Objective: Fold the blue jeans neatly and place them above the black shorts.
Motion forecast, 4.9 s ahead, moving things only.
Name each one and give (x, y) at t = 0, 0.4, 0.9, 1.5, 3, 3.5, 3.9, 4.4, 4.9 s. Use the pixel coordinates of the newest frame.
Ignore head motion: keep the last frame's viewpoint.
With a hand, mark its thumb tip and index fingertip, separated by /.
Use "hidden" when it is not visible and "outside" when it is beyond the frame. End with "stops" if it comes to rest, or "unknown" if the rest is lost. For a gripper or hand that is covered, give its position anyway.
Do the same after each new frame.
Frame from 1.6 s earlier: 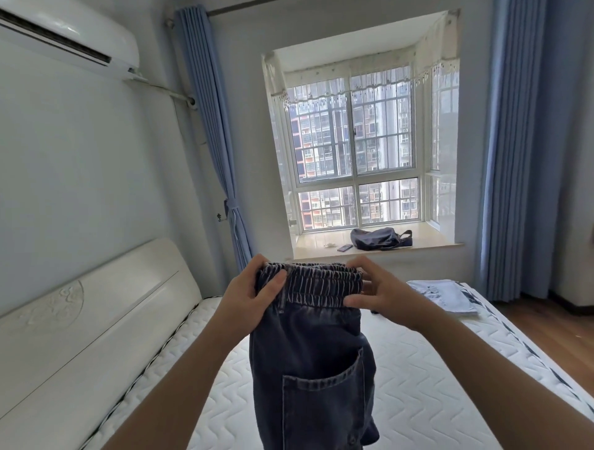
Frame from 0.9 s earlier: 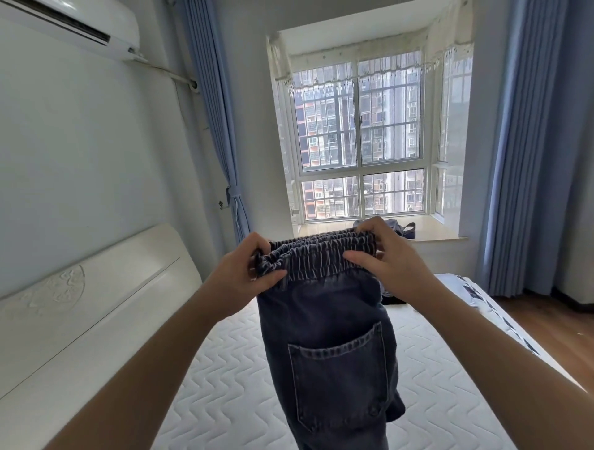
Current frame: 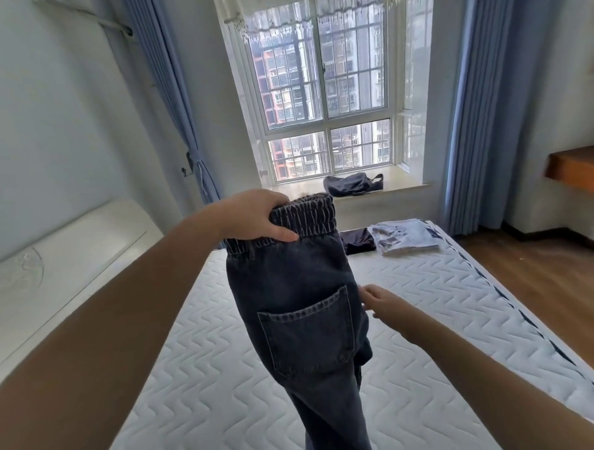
blue jeans: (311, 348) (313, 364) (303, 366) (338, 318) (356, 417) outside outside outside outside
left hand: (299, 235)/(292, 218) (299, 240)/(293, 225) (283, 245)/(277, 233) (259, 220)/(255, 204) (225, 415)/(224, 393) outside outside outside outside
right hand: (352, 283)/(350, 299) (374, 325)/(352, 360) (369, 341)/(343, 365) (389, 277)/(377, 275) (370, 373)/(371, 366) (293, 405)/(297, 405) (235, 428)/(236, 425) (219, 414)/(221, 413) (171, 442)/(173, 425)

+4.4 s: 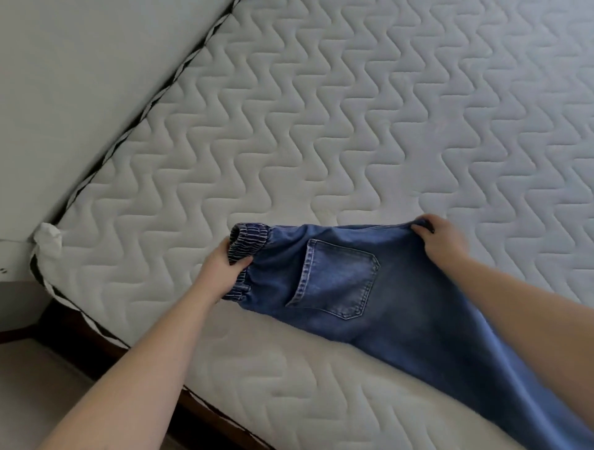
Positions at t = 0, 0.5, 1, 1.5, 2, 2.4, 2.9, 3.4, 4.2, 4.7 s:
blue jeans: (399, 306) (373, 304) (369, 308) (390, 303) (409, 317) (401, 305) (460, 325) (536, 375) (539, 380) (579, 443)
left hand: (250, 259)/(243, 243) (246, 252)/(230, 246) (286, 249)/(278, 222) (292, 259)/(295, 234) (364, 263)/(371, 242) (473, 341)/(485, 319) (562, 376)/(557, 347) outside outside outside
right hand: (413, 226)/(412, 225) (336, 218)/(339, 196) (306, 249)/(303, 224) (374, 239)/(376, 216) (417, 279)/(431, 247) (538, 363)/(553, 341) outside outside outside outside

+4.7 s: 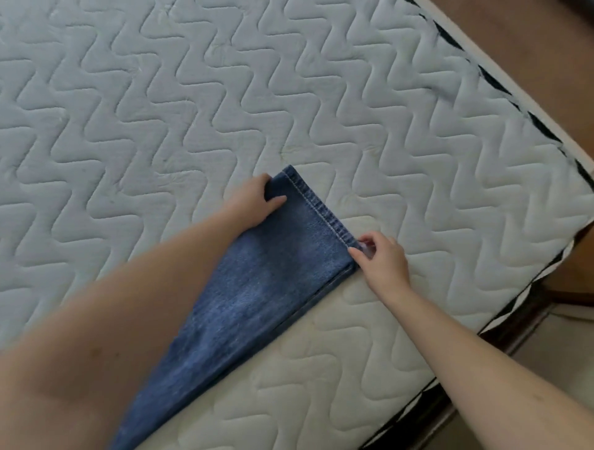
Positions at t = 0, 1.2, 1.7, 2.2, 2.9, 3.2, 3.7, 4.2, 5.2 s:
blue jeans: (223, 315) (271, 306) (151, 321) (140, 369) (115, 389) (114, 386) (108, 391) (92, 408) (100, 424)
left hand: (283, 196)/(272, 187) (328, 185)/(327, 174) (236, 235)/(234, 215) (86, 374)/(70, 342) (25, 350)/(32, 340) (7, 356)/(14, 343) outside (11, 416)/(19, 392) (38, 438)/(23, 404)
right hand: (350, 250)/(357, 245) (377, 256)/(391, 253) (375, 259)/(393, 240) (159, 325)/(150, 301) (86, 317)/(95, 310) (96, 311)/(100, 307) (70, 331)/(66, 311) (106, 346)/(80, 331) (48, 390)/(40, 354)

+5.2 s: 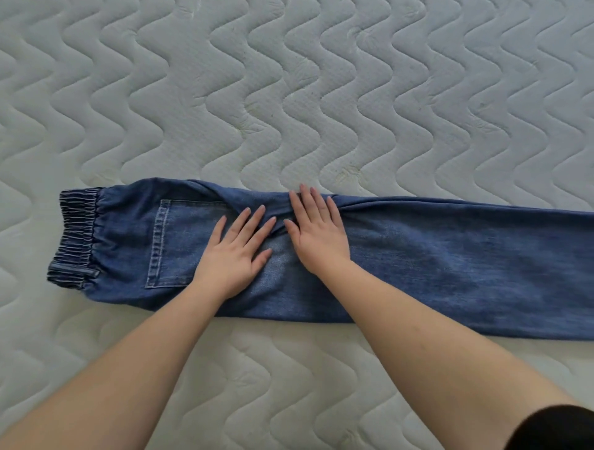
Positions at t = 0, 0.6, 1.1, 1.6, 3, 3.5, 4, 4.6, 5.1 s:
blue jeans: (311, 274) (339, 263) (374, 260) (377, 252) (342, 269) (287, 258) (309, 255) (302, 259) (302, 259)
left hand: (268, 249)/(267, 215) (270, 248)/(272, 214) (320, 218)/(314, 189) (484, 275)/(505, 254) (332, 158)/(378, 182) (298, 218)/(300, 233) (302, 234)/(298, 242) (299, 220)/(293, 204) (320, 225)/(316, 187)
right hand: (292, 219)/(299, 189) (386, 215)/(406, 186) (508, 252)/(529, 227) outside (385, 234)/(383, 189) (315, 258)/(304, 238) (377, 242)/(381, 209) (377, 232)/(383, 201) (372, 225)/(379, 191)

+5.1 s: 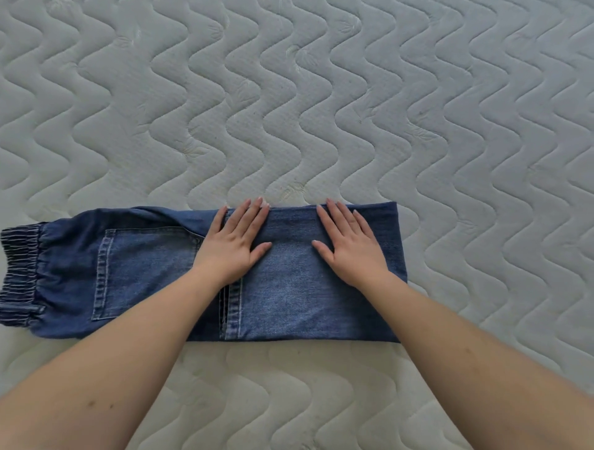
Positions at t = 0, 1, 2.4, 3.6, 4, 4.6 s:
blue jeans: (251, 278) (234, 273) (218, 275) (317, 298) (323, 268) (320, 275)
left hand: (267, 243)/(262, 205) (290, 321)/(288, 284) (35, 271)/(35, 274) (363, 260)/(348, 256) (408, 269)/(385, 262) (320, 213)/(313, 207)
right hand: (318, 239)/(324, 205) (355, 309)/(365, 277) (238, 248)/(234, 228) (389, 239)/(363, 226) (425, 234)/(393, 238) (393, 263)/(393, 248)

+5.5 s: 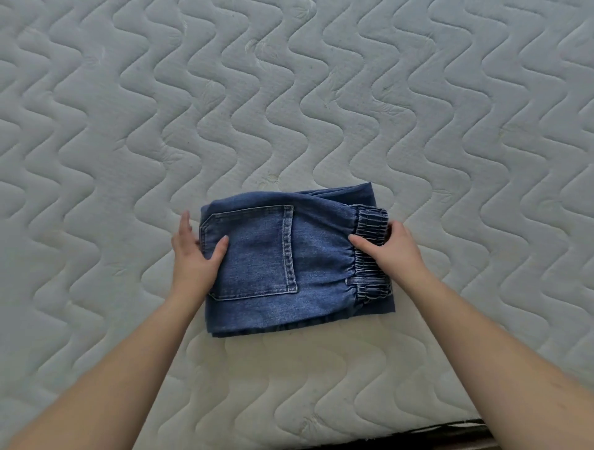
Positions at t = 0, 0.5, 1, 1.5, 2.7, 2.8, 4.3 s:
blue jeans: (297, 260) (297, 261) (293, 278) outside hidden hidden hidden
left hand: (226, 239)/(190, 214) (232, 267)/(226, 259) (212, 285)/(200, 270) outside/(51, 406) unknown
right hand: (349, 237)/(376, 227) (351, 244)/(369, 229) (361, 265)/(380, 243) outside unknown

